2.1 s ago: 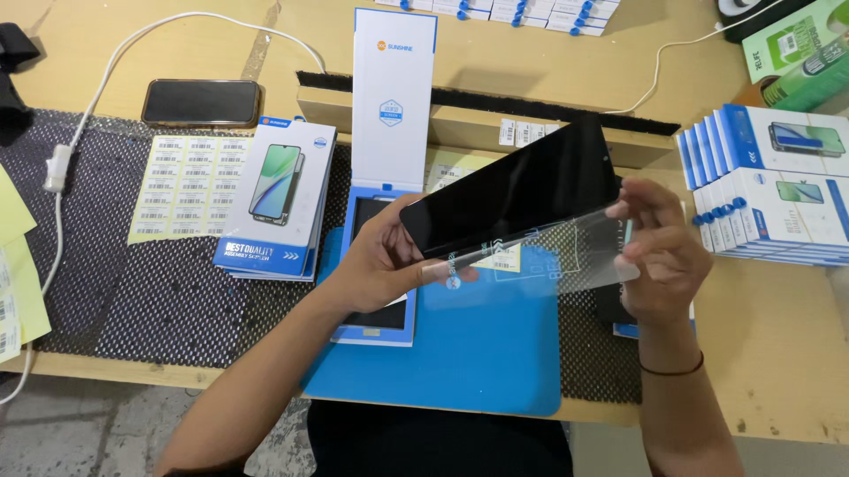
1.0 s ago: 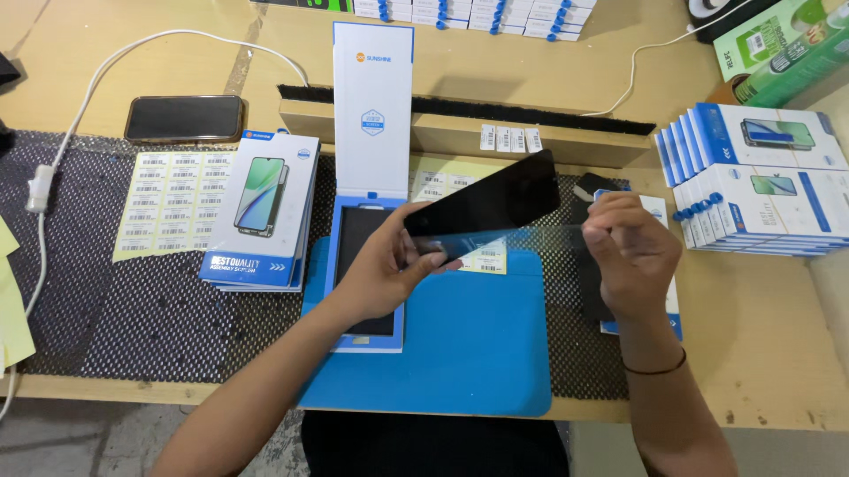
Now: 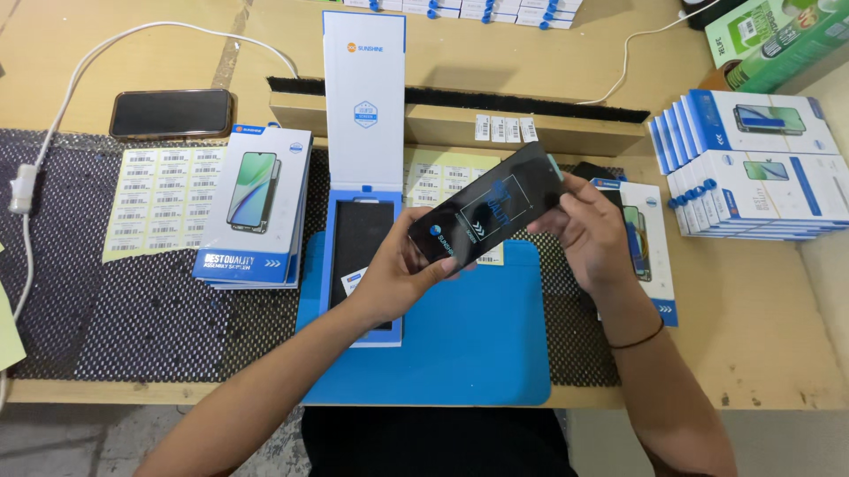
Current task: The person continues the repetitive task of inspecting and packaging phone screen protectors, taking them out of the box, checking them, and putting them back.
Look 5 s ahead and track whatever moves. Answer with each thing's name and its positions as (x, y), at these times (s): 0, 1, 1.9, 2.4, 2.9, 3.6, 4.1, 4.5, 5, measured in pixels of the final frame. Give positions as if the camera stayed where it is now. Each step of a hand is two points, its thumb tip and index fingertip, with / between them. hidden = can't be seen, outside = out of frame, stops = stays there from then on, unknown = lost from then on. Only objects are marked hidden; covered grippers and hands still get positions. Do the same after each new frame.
phone screen assembly: (487, 209) (472, 299) stops
clear printed protective film: (487, 212) (472, 299) (470, 300) (470, 300) (470, 300) (472, 298) (470, 295) stops
black squeegee with felt edge: (592, 174) (584, 174) (566, 188) (487, 303) (483, 361) (477, 373) (465, 347) (457, 274) (513, 221)
left hand: (457, 262)/(451, 219) (463, 247)/(453, 240) (469, 243)/(464, 231) (471, 237)/(470, 229) (469, 243)/(474, 230) (484, 230)/(473, 237) (476, 228)/(474, 224) (443, 219)/(445, 217) (431, 255)/(449, 239)
right hand: (567, 198)/(549, 176) (577, 185)/(603, 158) (559, 188)/(556, 188) (486, 324)/(477, 307) (494, 375)/(482, 368) (479, 383)/(466, 370) (472, 359)/(454, 348) (465, 277)/(452, 275) (504, 221)/(508, 205)

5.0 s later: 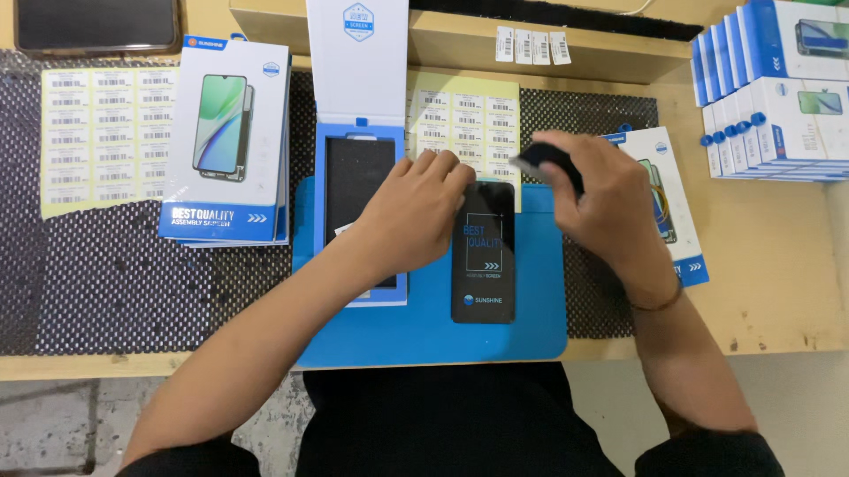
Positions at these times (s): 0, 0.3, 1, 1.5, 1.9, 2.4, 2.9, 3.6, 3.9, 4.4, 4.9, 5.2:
phone screen assembly: (483, 252) (483, 252) (483, 252) (483, 252) (483, 252) (485, 249) (454, 241) (480, 179) (480, 179) (480, 180) (486, 176) (488, 175)
black squeegee with felt edge: (548, 163) (504, 291) (525, 285) (487, 283) (497, 289) (529, 194) (556, 217) (556, 217) (556, 217) (556, 217) (556, 217) hidden
left hand: (444, 202)/(464, 183) (470, 239)/(486, 202) (471, 239)/(485, 203) (471, 239)/(483, 201) (471, 239)/(484, 200) (475, 228)/(453, 215) (481, 181)/(442, 238) (513, 195)/(474, 118) (491, 203)/(471, 124) (504, 200)/(474, 121) (497, 187)/(479, 104) (467, 190)/(465, 112)
right hand: (534, 163)/(539, 143) (515, 287)/(499, 266) (523, 283)/(499, 261) (491, 293)/(476, 261) (486, 286)/(469, 271) (493, 202)/(522, 208) (515, 221)/(469, 206) (509, 221)/(493, 198) (513, 216)/(498, 197) (515, 216)/(497, 197) (516, 212)/(500, 199) (519, 202)/(500, 193)

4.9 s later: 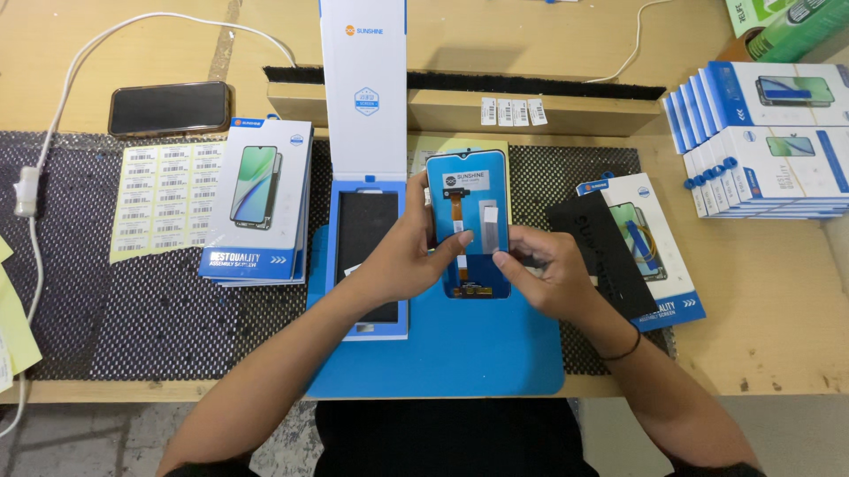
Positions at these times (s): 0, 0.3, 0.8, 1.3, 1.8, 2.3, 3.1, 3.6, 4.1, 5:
phone screen assembly: (470, 224) (473, 223) (481, 222) (458, 177) (479, 176) (528, 184) (537, 184) (530, 185) (547, 173) (604, 138)
left hand: (472, 232)/(454, 166) (452, 236)/(447, 172) (443, 242)/(456, 164) (428, 205)/(420, 122) (489, 266)/(478, 180) (519, 305)/(509, 259) (489, 280)/(524, 298) (509, 281)/(521, 286) (503, 270)/(513, 291) (525, 323)/(534, 304)
right hand: (496, 253)/(483, 243) (499, 245)/(483, 238) (508, 243)/(525, 179) (515, 246)/(494, 264) (499, 261)/(497, 205) (538, 248)/(536, 221) (548, 246)/(543, 214) (536, 251)/(541, 222) (544, 240)/(552, 216) (615, 181)/(614, 170)

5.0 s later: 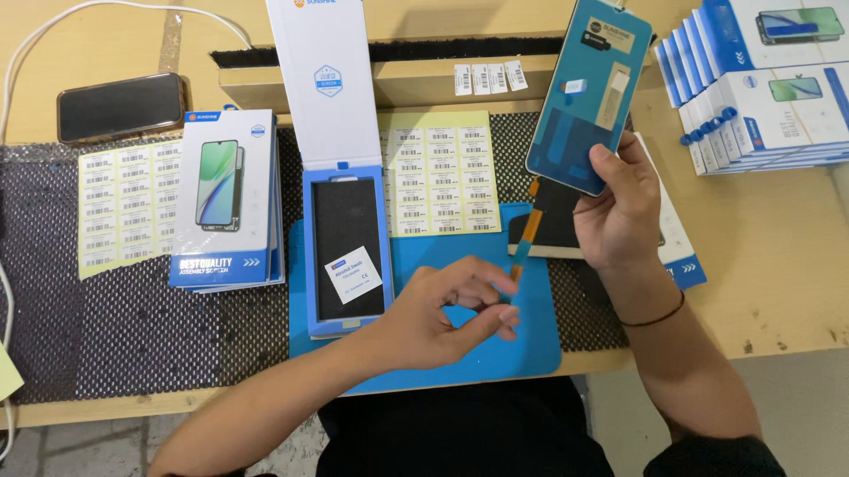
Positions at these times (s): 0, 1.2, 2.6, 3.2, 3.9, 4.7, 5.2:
phone screen assembly: (588, 98) (509, 143) (514, 149) (495, 160) (609, 98) (559, 119) (473, 172)
left hand: (510, 312)/(518, 292) (509, 385)/(509, 358) (476, 258)/(495, 275) (503, 269)/(497, 256) (510, 302)/(523, 258) (521, 356)/(533, 346) (478, 250)/(448, 182)
right hand: (602, 146)/(600, 133) (533, 190)/(528, 165) (538, 207)/(534, 186) (505, 221)/(511, 200) (617, 146)/(622, 134) (575, 160)/(575, 149) (495, 239)/(495, 210)

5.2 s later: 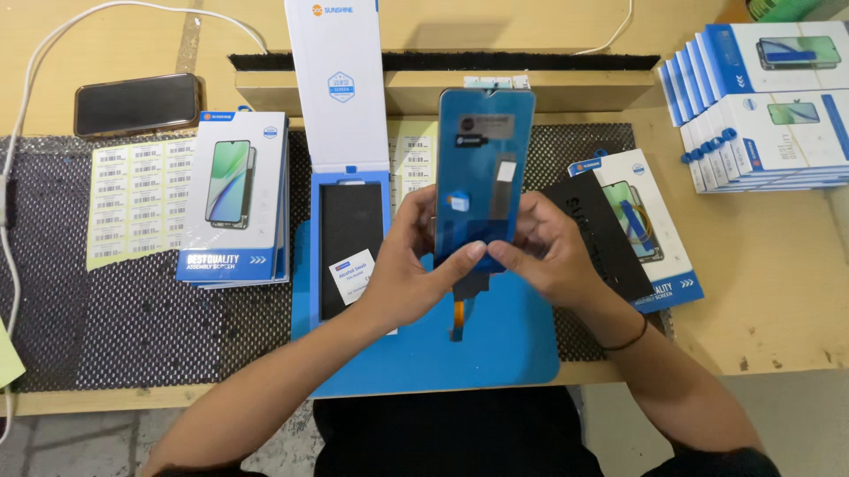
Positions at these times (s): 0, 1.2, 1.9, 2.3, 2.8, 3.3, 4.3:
phone screen assembly: (480, 180) (429, 189) (464, 202) (470, 207) (471, 216) stops
left hand: (483, 255)/(456, 189) (401, 195)/(423, 167) (431, 219)/(456, 202) (438, 235)/(458, 218) (467, 229)/(470, 215) (460, 234)/(471, 208) (456, 228)/(471, 219)
right hand: (499, 247)/(500, 218) (459, 288)/(481, 203) (459, 269)/(446, 216) (463, 274)/(458, 203) (460, 285)/(460, 213) (479, 230)/(492, 231) (486, 234)/(512, 191)

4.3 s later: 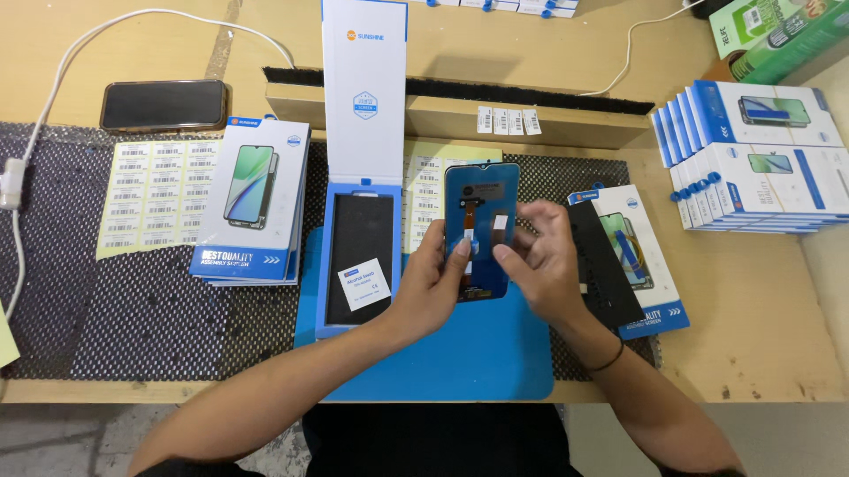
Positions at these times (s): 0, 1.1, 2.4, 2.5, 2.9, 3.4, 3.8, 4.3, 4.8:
phone screen assembly: (479, 232) (482, 241) (496, 262) (490, 253) (482, 244) (481, 230) (487, 239) (505, 253) (501, 245)
small white barcode sticker: (531, 122) (531, 122) (531, 122) (531, 122) (531, 122) (545, 110) (538, 185) (505, 240) (490, 227)
left hand: (469, 241)/(483, 234) (487, 262)/(473, 235) (495, 278)/(467, 215) (484, 274)/(444, 206) (475, 268)/(478, 256) (482, 278)/(482, 261) (470, 270)/(489, 266) (486, 276)/(512, 281) (474, 280)/(503, 278)
right hand: (494, 250)/(520, 212) (498, 255)/(487, 217) (516, 243)/(525, 243) (498, 252)/(508, 263) (538, 212)/(546, 192) (538, 110)/(549, 113) (511, 223)/(548, 213) (492, 245)/(505, 224) (501, 223)/(539, 162)

